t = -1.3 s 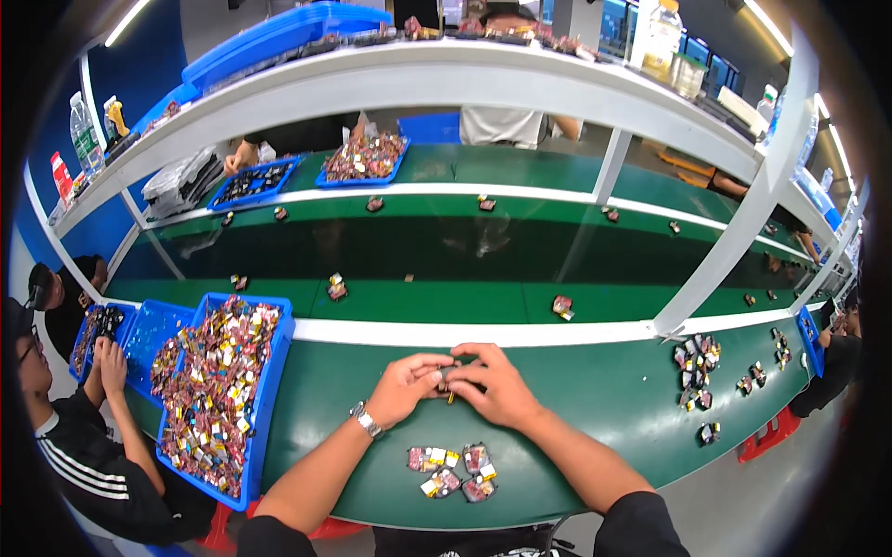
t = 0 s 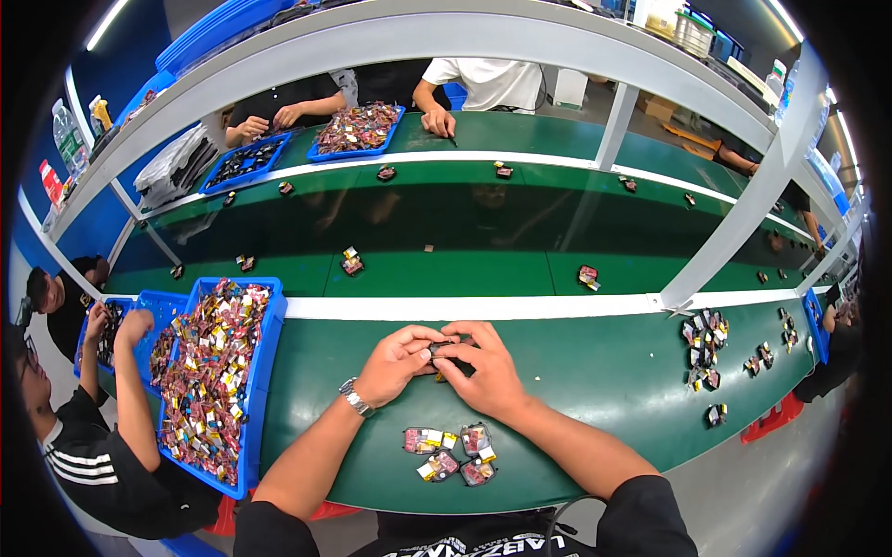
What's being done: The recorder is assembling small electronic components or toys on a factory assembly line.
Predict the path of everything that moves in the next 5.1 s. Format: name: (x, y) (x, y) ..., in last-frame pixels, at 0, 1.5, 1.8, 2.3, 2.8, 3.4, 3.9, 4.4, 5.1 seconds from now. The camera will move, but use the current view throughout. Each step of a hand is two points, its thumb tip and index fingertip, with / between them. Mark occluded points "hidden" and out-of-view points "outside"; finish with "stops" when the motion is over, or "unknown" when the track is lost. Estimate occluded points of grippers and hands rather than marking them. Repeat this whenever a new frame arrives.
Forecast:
right hand: (442, 364)/(440, 354) (441, 363)/(437, 351) (443, 363)/(437, 351) (449, 354)/(447, 343) (450, 356)/(448, 344) (449, 354)/(451, 339) (448, 351)/(452, 338) (454, 352)/(448, 345) (456, 358)/(449, 349)

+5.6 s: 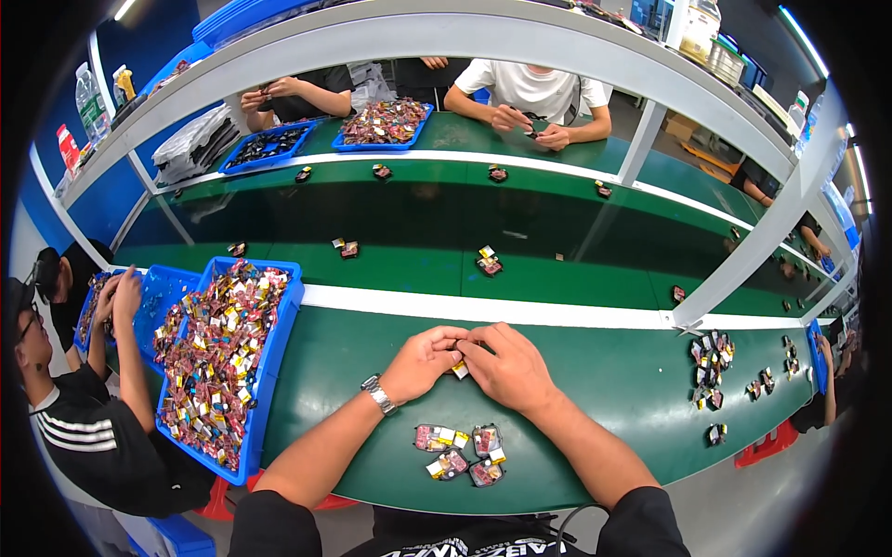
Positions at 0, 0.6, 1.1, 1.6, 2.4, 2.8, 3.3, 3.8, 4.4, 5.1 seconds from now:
small black casing with red circuit board and battery: (461, 356) (463, 358) (467, 356) (481, 349) (600, 283) stops
small black casing with red circuit board and battery: (488, 260) (488, 260) (488, 260) (488, 260) (539, 265) (556, 269) (472, 360) (452, 342) (444, 349) (459, 346)
left hand: (457, 355)/(469, 334) (458, 359)/(470, 338) (458, 354)/(465, 334) (456, 350)/(462, 326) (471, 388)/(478, 373) (458, 333)/(464, 321) (466, 339)/(482, 337) (469, 340)/(479, 327) (468, 346)/(478, 324) (465, 350)/(478, 330)
right hand: (472, 360)/(465, 348) (474, 360)/(464, 350) (474, 351)/(470, 334) (485, 329)/(483, 320) (525, 282)/(543, 255) (541, 276)/(555, 254) (485, 373)/(477, 329) (482, 344)/(485, 334) (482, 349)/(480, 339) (480, 359)/(476, 352)

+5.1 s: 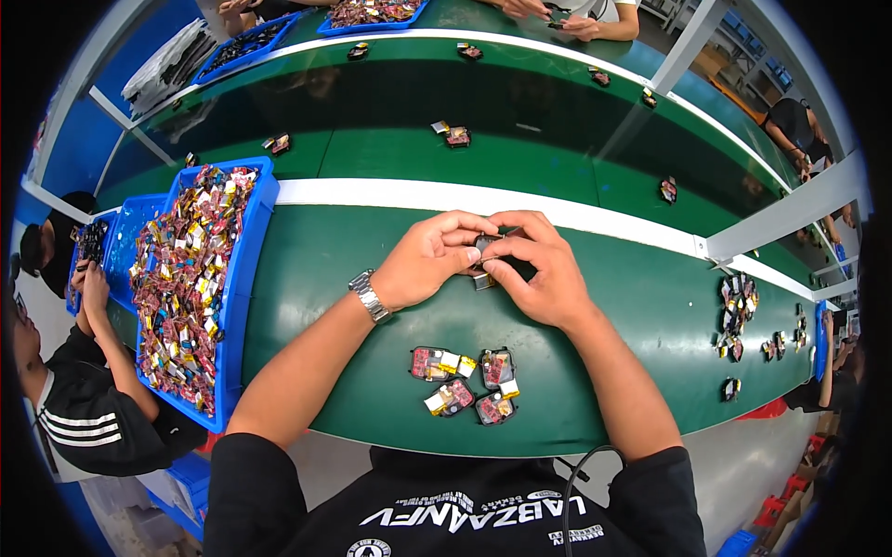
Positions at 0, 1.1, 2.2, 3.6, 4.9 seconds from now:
small black casing with red circuit board and battery: (485, 256) (478, 243) (404, 285) (516, 231) (653, 173)
left hand: (476, 253)/(492, 228) (475, 247)/(492, 225) (492, 241)/(508, 229) (471, 236)/(482, 222) (475, 236)/(485, 215)
right hand: (493, 264)/(489, 256) (494, 257)/(490, 244) (509, 250)/(502, 237) (495, 247)/(495, 235) (620, 168)/(624, 167)

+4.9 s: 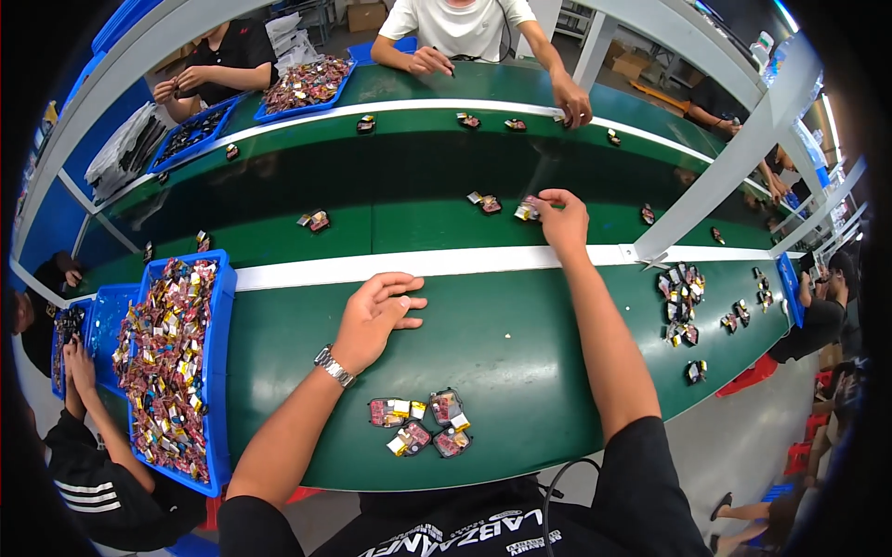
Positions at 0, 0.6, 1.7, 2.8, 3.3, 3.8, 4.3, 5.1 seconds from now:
small black casing with red circuit board and battery: (531, 209) (623, 210) stops
small black casing with red circuit board and battery: (488, 203) (495, 202) (408, 300) (411, 309) (413, 306) (414, 307) (398, 303) (402, 326)
left hand: (403, 298)/(409, 277) (404, 300)/(412, 287) (402, 302)/(407, 280) (408, 315)/(415, 290) (400, 304)/(410, 289) stops
right hand: (532, 202)/(537, 200) (484, 211)/(502, 189) (426, 308)/(416, 296) (423, 322)/(420, 316) (418, 317)/(411, 308) (419, 317)/(412, 305) stops

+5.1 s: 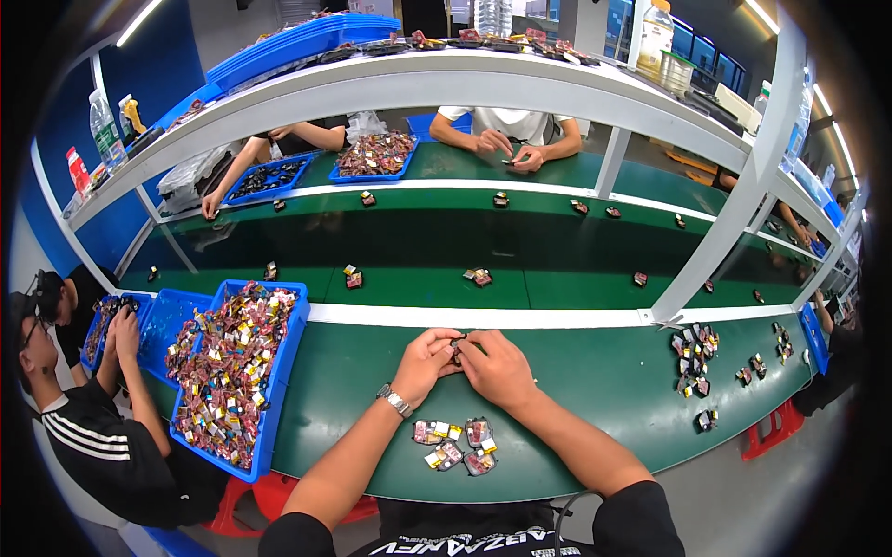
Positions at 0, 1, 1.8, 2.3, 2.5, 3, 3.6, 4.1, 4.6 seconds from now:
small black casing with red circuit board and battery: (459, 350) (467, 355) (535, 314) (575, 287) stops
small black casing with red circuit board and battery: (479, 277) (479, 277) (479, 277) (507, 288) (469, 344) (462, 341) (460, 343) (470, 343) (469, 342)
left hand: (450, 346)/(458, 338) (454, 353)/(457, 343) (433, 323)/(440, 321) (428, 324)/(434, 322) (450, 333)/(465, 333) (452, 340)/(461, 322) (456, 343)/(465, 329) (461, 345)/(466, 332) (454, 341)/(463, 330)
right hand: (466, 356)/(465, 347) (467, 351)/(468, 340) (551, 284)/(558, 271) (505, 301)/(515, 276) (483, 356)/(478, 323) (467, 347)/(470, 330) (470, 350)/(468, 341) stops

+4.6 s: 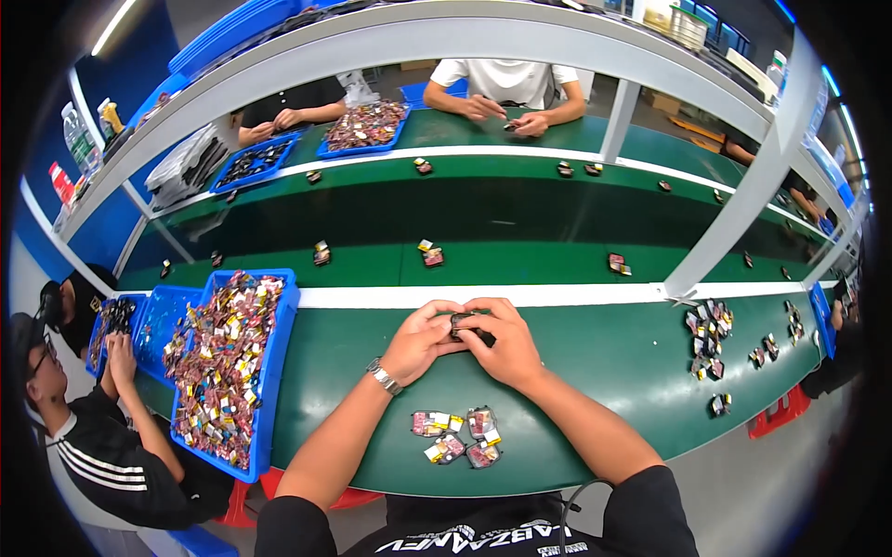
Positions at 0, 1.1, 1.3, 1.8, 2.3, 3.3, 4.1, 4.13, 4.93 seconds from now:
small black casing with red circuit board and battery: (461, 327) (462, 323) (473, 322) (471, 325) (480, 322) (464, 333) (577, 256) stops
small black casing with red circuit board and battery: (431, 255) (431, 255) (431, 255) (431, 255) (431, 255) (431, 255) (431, 255) (431, 255) (456, 341)
right hand: (464, 333)/(462, 326) (453, 335)/(447, 323) (455, 334)/(450, 323) (461, 331)/(456, 320) (455, 331)/(454, 320) (465, 323)/(461, 309) (539, 245)/(554, 227) (529, 251)/(547, 232) (477, 348)/(462, 324)

